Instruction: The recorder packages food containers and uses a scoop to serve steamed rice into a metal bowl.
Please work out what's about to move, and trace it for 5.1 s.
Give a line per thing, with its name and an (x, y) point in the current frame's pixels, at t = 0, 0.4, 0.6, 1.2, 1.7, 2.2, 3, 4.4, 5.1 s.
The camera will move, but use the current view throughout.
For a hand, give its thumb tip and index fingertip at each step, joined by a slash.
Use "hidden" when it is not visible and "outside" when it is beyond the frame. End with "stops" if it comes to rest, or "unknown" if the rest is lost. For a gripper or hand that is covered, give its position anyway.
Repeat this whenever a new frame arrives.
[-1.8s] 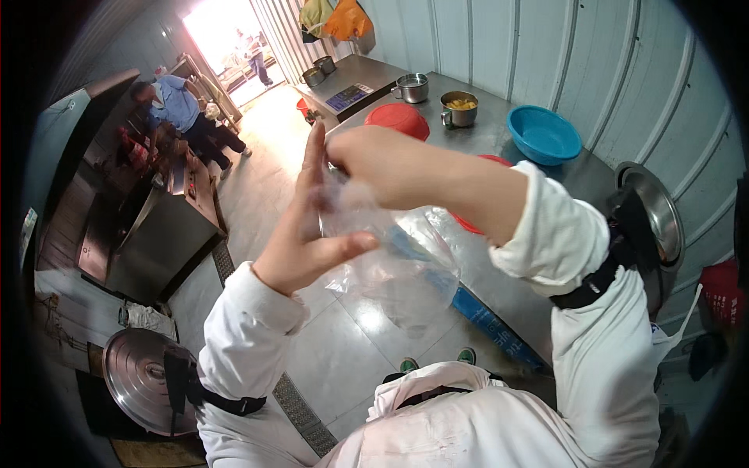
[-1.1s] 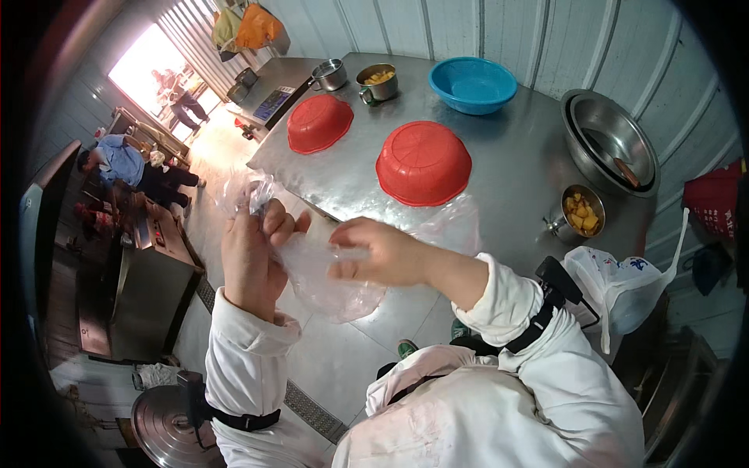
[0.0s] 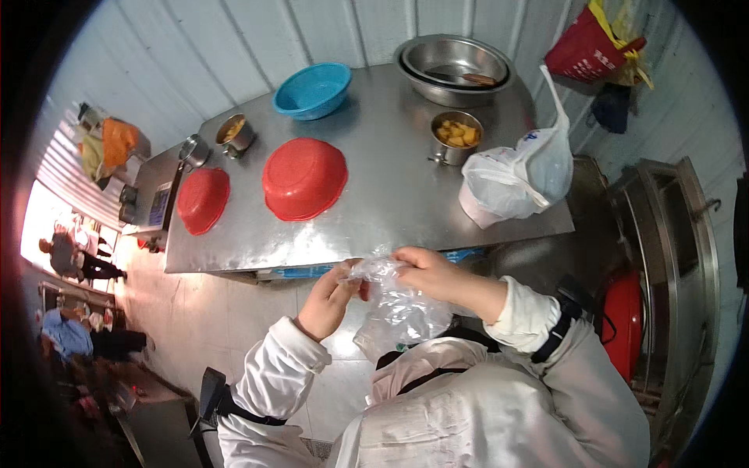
clear plastic bag: (396, 307) (403, 323) (407, 281) (323, 263) (268, 288) (282, 283) (337, 284) (436, 224) (416, 229)
left hand: (357, 282)/(368, 274) (386, 294)/(368, 290) (400, 308)/(380, 281) (333, 277)/(366, 275) (364, 308)/(354, 287) (336, 318)/(312, 288) (398, 309)/(375, 292) (468, 229)/(455, 224) (461, 292)/(465, 248)
right hand: (394, 276)/(388, 266) (437, 328)/(426, 315) (437, 285)/(436, 281) (371, 295)/(356, 272) (380, 333)/(378, 329) (351, 315)/(339, 297) (415, 317)/(413, 297) (485, 233)/(481, 233) (465, 300)/(464, 287)

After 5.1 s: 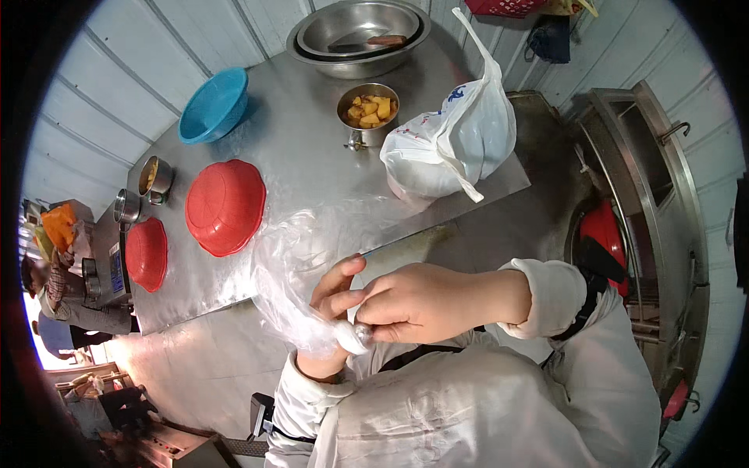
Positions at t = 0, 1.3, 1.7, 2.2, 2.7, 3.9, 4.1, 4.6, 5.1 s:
clear plastic bag: (298, 281) (327, 310) (335, 311) (503, 265) (503, 240) (455, 193) (375, 184) (338, 143) (336, 117)
white printed plastic bag: (451, 143) (451, 143) (451, 143) (451, 143) (451, 143) (451, 143) (451, 143) (466, 131) (473, 121)
left hand: (375, 337)/(361, 291) (309, 335)/(342, 385) (299, 334)/(317, 387) (500, 281)/(504, 264) (509, 348)/(508, 331) (499, 314)/(507, 287) (334, 216)/(343, 172) (422, 159)/(435, 148) (377, 174)/(410, 155)
right hand: (380, 347)/(376, 331) (423, 390)/(453, 373) (440, 402)/(468, 409) (519, 275)/(515, 270) (588, 329)/(585, 330) (582, 286)/(598, 283) (540, 169)/(522, 146) (516, 146)/(514, 141) (524, 169)/(499, 160)

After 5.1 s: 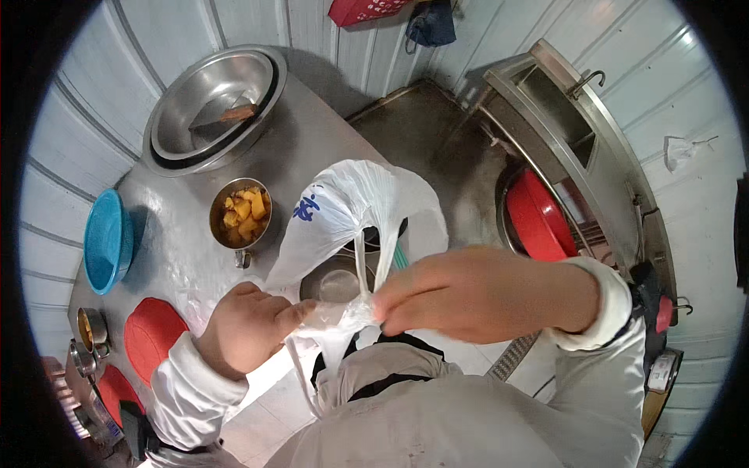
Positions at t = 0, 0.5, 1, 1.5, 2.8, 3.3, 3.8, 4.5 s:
clear plastic bag: (211, 298) (276, 327) (279, 327) (310, 302) (260, 386) (239, 399) (247, 401) (279, 347)
white printed plastic bag: (357, 240) (365, 272) (367, 271) (357, 255) stops
green chopsticks: (400, 257) (398, 242) (401, 260) (383, 128) (328, 218) (279, 245) (616, 170) (351, 208)
light blue chopsticks: hidden hidden hidden (366, 110) (284, 310) (236, 264) (242, 377) (272, 246)
left hand: (279, 338)/(302, 311) (333, 389)/(338, 381) (348, 383)/(352, 375) (334, 262)/(322, 219) (333, 325)/(310, 290) (269, 328)/(245, 327) (203, 357)/(193, 344) (299, 254)/(279, 236)
right hand: (430, 321)/(396, 328) (401, 240)/(403, 240) (402, 258)/(399, 253) (364, 191)/(358, 173) (301, 248)/(296, 232) (232, 319)/(223, 279) unknown

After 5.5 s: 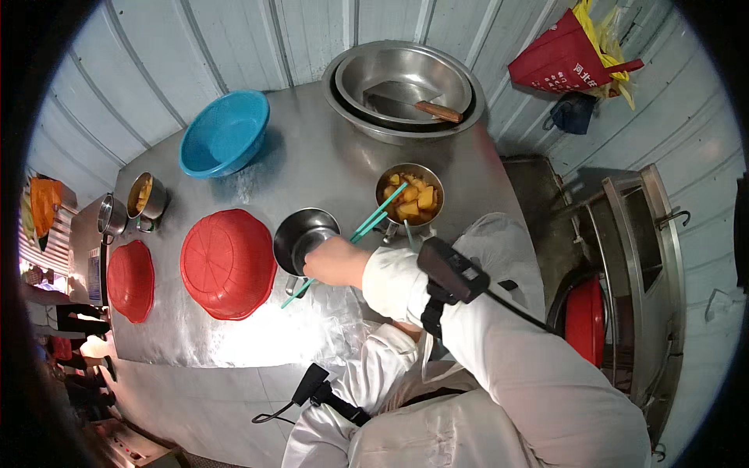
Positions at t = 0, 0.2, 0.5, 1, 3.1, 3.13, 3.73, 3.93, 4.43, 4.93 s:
clear plastic bag: (339, 333) (354, 311) (401, 337) (396, 339) (314, 307) (297, 315) (454, 363) (408, 311) (377, 295) (537, 367)
white printed plastic bag: (491, 263) (472, 335) (478, 284) (464, 279) (442, 271) (442, 271) (442, 271) (442, 271) (455, 253) (473, 294)
green chopsticks: (351, 240) (290, 233) (582, 167) (513, 279) (271, 176) (250, 181) (549, 151) (646, 186) (558, 286) (537, 339)
light blue chopsticks: (408, 234) (418, 298) (408, 259) (391, 264) (321, 297) (307, 298) (521, 210) (603, 188) hidden hidden
shiny steel cup with handle: (479, 300) (479, 300) (479, 300) hidden (276, 202) (260, 206) (292, 193) stops
left hand: (430, 278)/(430, 262) (428, 270)/(433, 263) (416, 257)/(415, 249) (410, 267)/(406, 256) (331, 296)/(330, 291) (319, 299)/(315, 293) (511, 251)/(515, 224) (407, 199)/(406, 194) (399, 189)/(403, 192) (551, 371)/(547, 215)
right hand: (323, 271)/(323, 269) (314, 248)/(313, 229) (594, 213)/(595, 200) (481, 287)/(481, 284) (261, 192)/(257, 180) (244, 196)/(239, 180) (516, 226)/(516, 226) (635, 149)/(605, 174) (540, 278)/(546, 277) (527, 331)/(533, 327)

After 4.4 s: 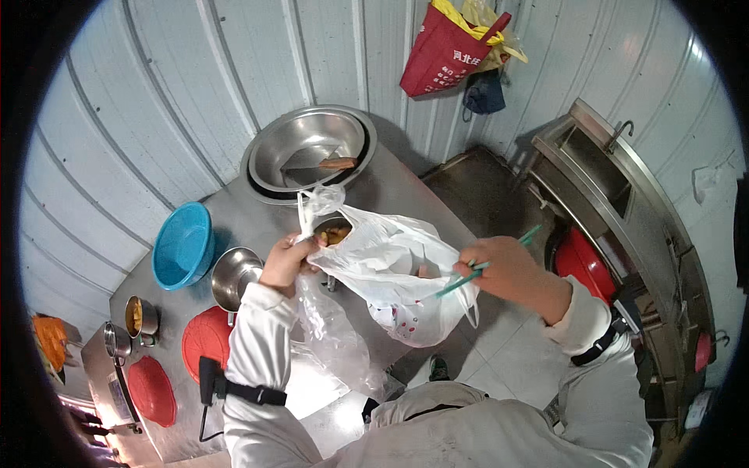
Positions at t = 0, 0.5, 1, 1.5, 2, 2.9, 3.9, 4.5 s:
clear plastic bag: (330, 333) (421, 354) (390, 377) (347, 373) (342, 355) (628, 312) (717, 261) (720, 228)
white printed plastic bag: (398, 275) (411, 306) (389, 317) (388, 317) (398, 309) (563, 318) (700, 294) (735, 230)
green chopsticks: (482, 269) (480, 325) (445, 320) (404, 293) (487, 294) (649, 297) (728, 275) hidden
left hand: (314, 244)/(320, 245) (421, 355)/(382, 227) (375, 371)/(333, 254) (338, 348)/(323, 247) (321, 281)/(317, 242) (638, 279)/(635, 277) (730, 265)/(727, 264) (727, 194)/(726, 196)
right hand: (460, 270)/(468, 266) (464, 321)/(471, 316) (428, 321)/(439, 321) (395, 303)/(405, 298) (463, 305)/(470, 302) (648, 285)/(642, 291) (726, 272)/(727, 270) unknown

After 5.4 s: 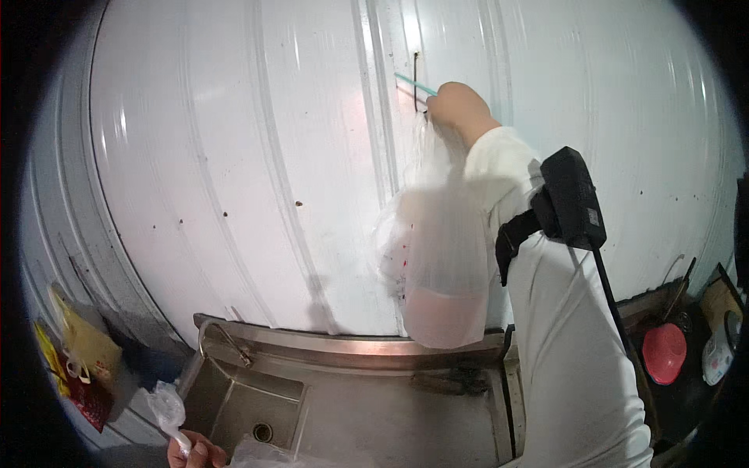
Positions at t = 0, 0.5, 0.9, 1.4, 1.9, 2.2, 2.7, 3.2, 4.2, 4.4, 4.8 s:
clear plastic bag: (252, 454) outside hidden hidden hidden hidden hidden hidden hidden hidden hidden
white printed plastic bag: (445, 252) (362, 372) stops
green chopsticks: (424, 89) (211, 463) hidden hidden hidden hidden hidden hidden hidden hidden hidden
left hand: (190, 436)/(203, 451) outside unknown

